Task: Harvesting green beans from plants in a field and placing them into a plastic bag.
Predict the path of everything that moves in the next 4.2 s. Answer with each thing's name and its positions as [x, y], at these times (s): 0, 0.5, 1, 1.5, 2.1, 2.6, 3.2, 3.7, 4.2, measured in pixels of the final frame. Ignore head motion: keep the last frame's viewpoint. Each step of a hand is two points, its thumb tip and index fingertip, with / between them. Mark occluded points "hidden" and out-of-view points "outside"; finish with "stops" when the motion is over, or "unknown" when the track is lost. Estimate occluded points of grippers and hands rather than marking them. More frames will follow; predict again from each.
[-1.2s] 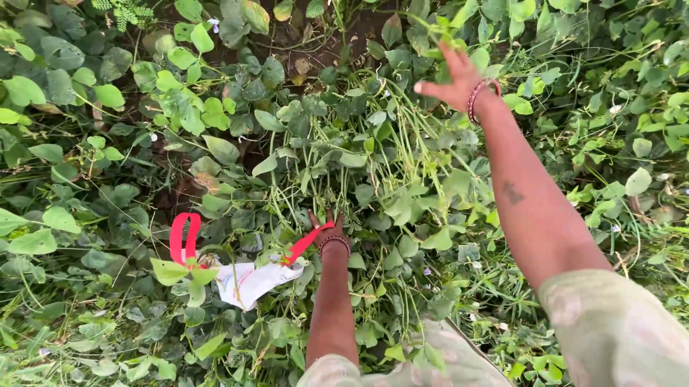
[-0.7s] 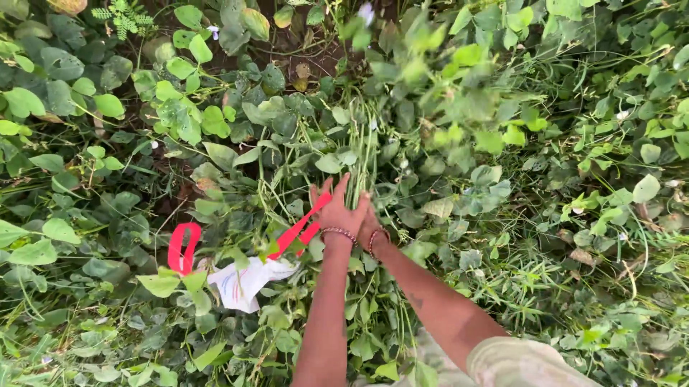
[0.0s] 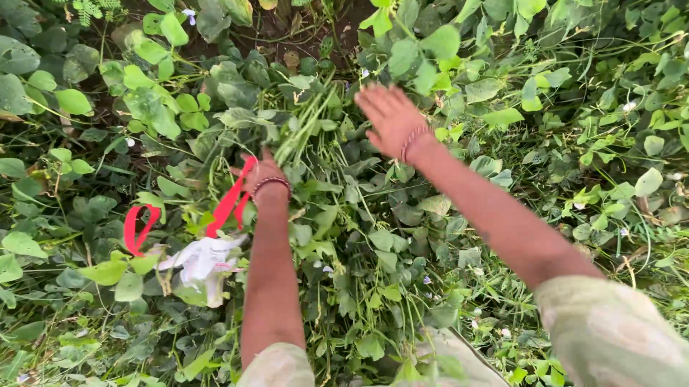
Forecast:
white plastic bag with red handles: [205, 263] [201, 265] [229, 270] [230, 266] [235, 275] [225, 297] outside outside outside
bunch of leafy green bean vines: [296, 140] [294, 135] [326, 145] [328, 143] [333, 148] [336, 173] [338, 187] stops
left hand: [277, 172]/[265, 146] [277, 170]/[257, 152] [348, 178]/[340, 149] [336, 191]/[337, 169] [336, 205]/[345, 178] [344, 237]/[344, 204] [254, 363]/[245, 352] outside outside
right hand: [369, 133]/[357, 92] [435, 157]/[450, 130] [336, 198]/[346, 180] [382, 200]/[370, 195] [406, 206]/[421, 193] [393, 249]/[401, 223] [373, 349]/[372, 314] [396, 353]/[392, 327] [390, 332]/[380, 312]

